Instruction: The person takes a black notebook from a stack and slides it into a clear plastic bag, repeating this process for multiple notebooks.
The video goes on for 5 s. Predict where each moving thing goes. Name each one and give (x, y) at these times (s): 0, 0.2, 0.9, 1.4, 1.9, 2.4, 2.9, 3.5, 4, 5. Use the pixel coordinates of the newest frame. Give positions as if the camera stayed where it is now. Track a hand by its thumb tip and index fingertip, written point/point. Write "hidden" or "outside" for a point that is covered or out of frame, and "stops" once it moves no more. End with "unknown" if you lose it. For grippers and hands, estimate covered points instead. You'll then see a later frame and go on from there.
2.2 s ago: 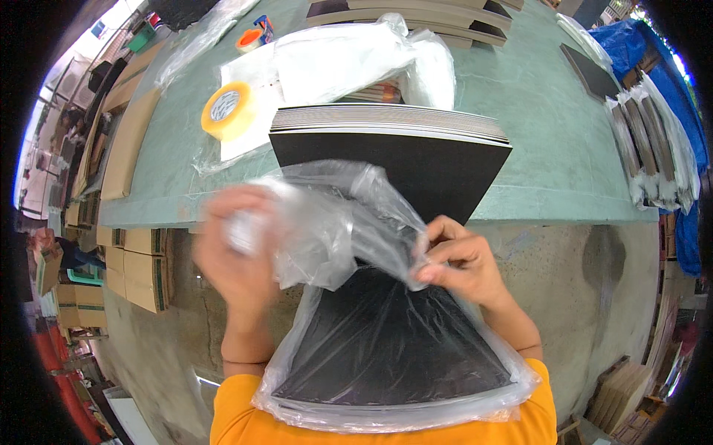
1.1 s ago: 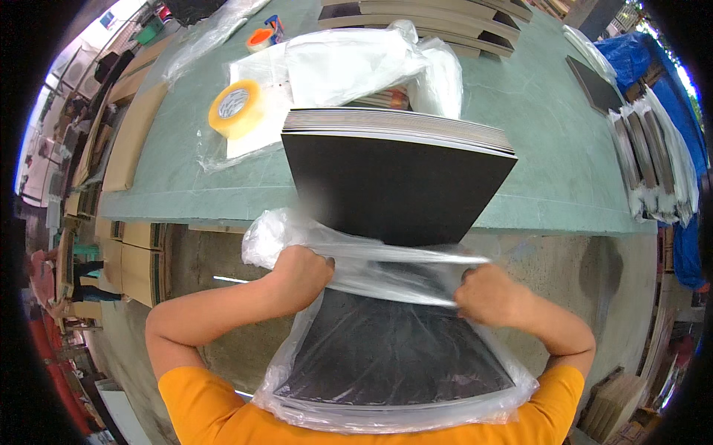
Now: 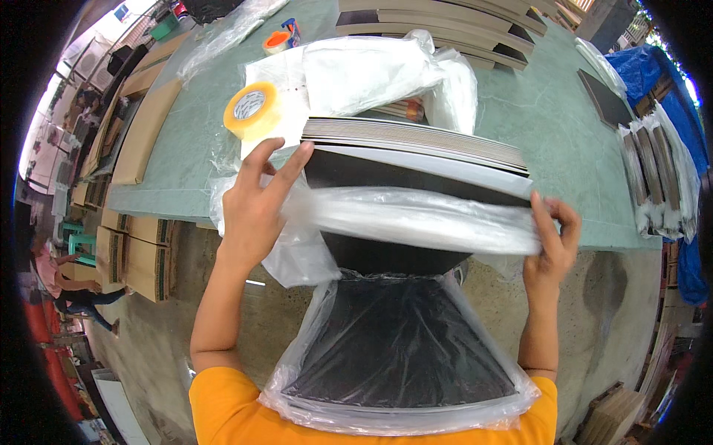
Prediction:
thin black and white notebook: (403, 211) (394, 246) (400, 295) (390, 349) (410, 349) stops
clear plastic bag: (412, 220) (409, 233) (400, 297) (389, 349) (412, 351) stops
clear plastic bag: hidden hidden hidden hidden (431, 234) (415, 279) (441, 270) (451, 266) (423, 271) (409, 295)
left hand: (275, 198)/(308, 156) (276, 202)/(296, 172) (326, 272)/(329, 271) (366, 322)/(375, 316) (402, 230)/(397, 182) (390, 244)/(406, 228) (417, 277)/(426, 224) (387, 260)/(401, 247) (400, 277)/(398, 256) (399, 273)/(409, 255)
right hand: (543, 232)/(538, 194) (543, 258)/(545, 240) (452, 285)/(451, 281) (419, 343)/(402, 320) (428, 263)/(432, 222) (455, 294)/(450, 267) (493, 277)/(486, 273) (500, 243)/(495, 252) (458, 288)/(452, 290) (444, 337)/(417, 322)

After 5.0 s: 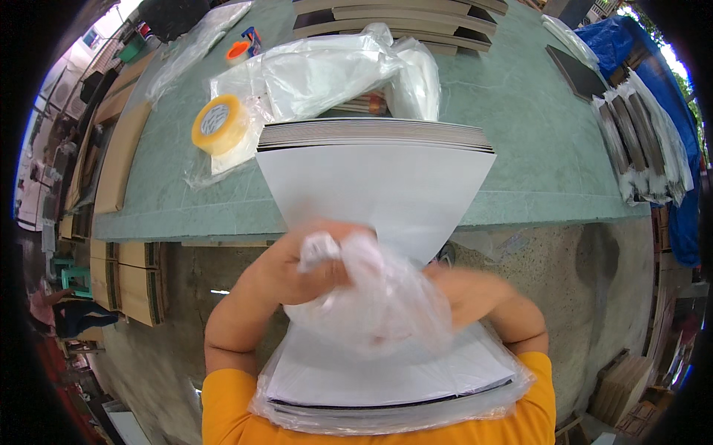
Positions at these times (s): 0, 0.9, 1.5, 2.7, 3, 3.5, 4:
thin black and white notebook: (377, 198) (377, 198) (361, 213) (378, 335) (387, 349) stops
clear plastic bag: (379, 295) (392, 250) (359, 208) (380, 336) (387, 349) (386, 357) (386, 357)
clear plastic bag: hidden hidden hidden hidden hidden (359, 261) (392, 273)
left hand: (362, 275)/(373, 255) (296, 272)/(302, 258) (242, 192)/(253, 144) (315, 367)/(335, 362) (375, 278)/(375, 272) (330, 230)/(320, 176) (368, 274)/(363, 221)
right hand: (421, 334)/(393, 320) (480, 286)/(478, 273) (511, 201)/(495, 151) (476, 344)/(449, 338) (389, 297)/(387, 280) (407, 269)/(404, 246) (417, 260)/(421, 247)

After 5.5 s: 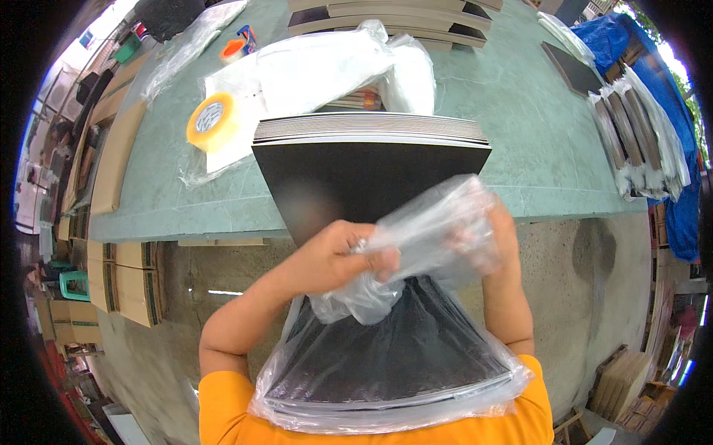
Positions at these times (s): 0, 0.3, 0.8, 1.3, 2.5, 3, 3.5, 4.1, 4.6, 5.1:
thin black and white notebook: (370, 189) (370, 189) (370, 189) (370, 189) (386, 324) (385, 339) (382, 347) stops
clear plastic bag: (423, 234) (443, 272) (366, 287) (415, 246) (386, 326) (385, 341) (382, 353) stops
clear plastic bag: hidden hidden hidden hidden (286, 294) (281, 279) (351, 280) (371, 263) (422, 263) (448, 273)
left hand: (394, 256)/(387, 259) (338, 291)/(342, 285) (278, 260)/(284, 250) (285, 273)/(273, 266) (303, 273)/(302, 266) (359, 284)/(360, 280) (349, 234)/(339, 176) (386, 261)/(373, 263) (397, 299)/(398, 281) (353, 285)/(355, 277)
right hand: (439, 240)/(434, 223) (490, 274)/(463, 277) (455, 337)/(460, 327) (506, 198)/(505, 185) (435, 257)/(435, 253) (394, 299)/(394, 280) (397, 284)/(393, 271) (404, 236)/(401, 245) (460, 259)/(446, 224) (427, 312)/(399, 302)

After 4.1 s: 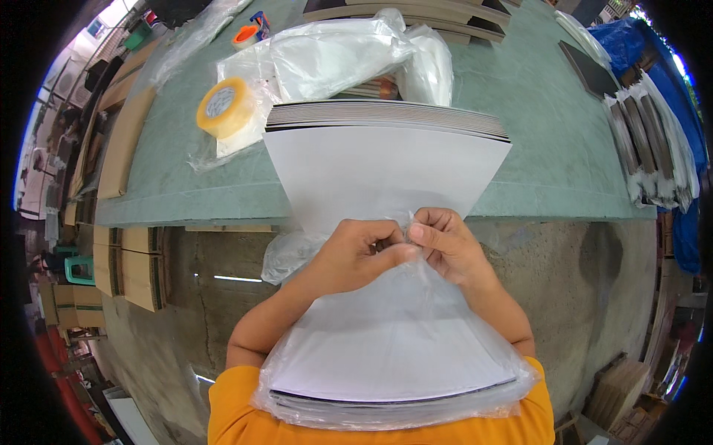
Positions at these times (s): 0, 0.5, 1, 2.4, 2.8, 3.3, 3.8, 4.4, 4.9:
thin black and white notebook: (387, 178) (387, 178) (387, 178) (390, 277) (384, 324) stops
clear plastic bag: (384, 256) (439, 260) (464, 271) (390, 281) (384, 324) stops
bunch of clear plastic bags: hidden hidden hidden (335, 59) (335, 59) (335, 59) (341, 63) outside (323, 241)
left hand: (399, 255)/(386, 256) (409, 295)/(411, 276) (366, 279)/(368, 270) (301, 268)/(309, 266) (293, 283)/(304, 281) (317, 241)/(325, 234) (372, 36)/(366, 35) outside (376, 284)/(377, 280)
right hand: (419, 230)/(416, 239) (481, 258)/(468, 220) (441, 310)/(411, 298) (454, 262)/(453, 262) (480, 272)/(465, 272) (403, 276)/(396, 269) (400, 276)/(392, 269) (400, 274)/(395, 268) (389, 282)/(388, 264)

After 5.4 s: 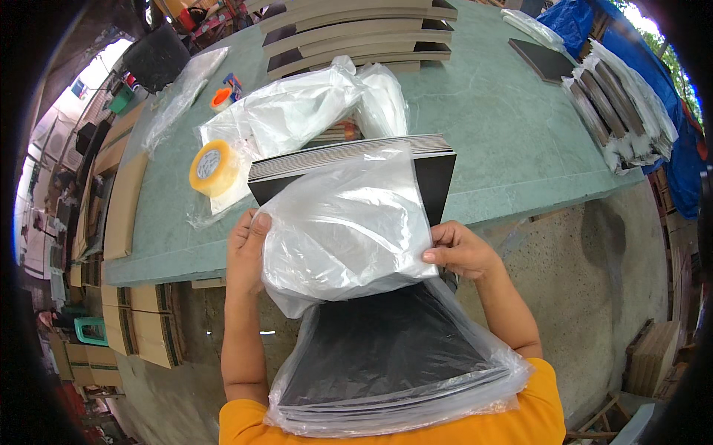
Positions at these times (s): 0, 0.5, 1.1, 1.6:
bunch of clear plastic bags: (343, 234) (343, 250) (357, 275) (370, 264)
left hand: (266, 213)/(275, 221) (381, 259)/(372, 224) (200, 288)/(200, 287) (276, 274)/(279, 272)
right hand: (428, 258)/(411, 253) (391, 225)/(384, 238) (469, 219)/(459, 212) (479, 208)/(462, 205)

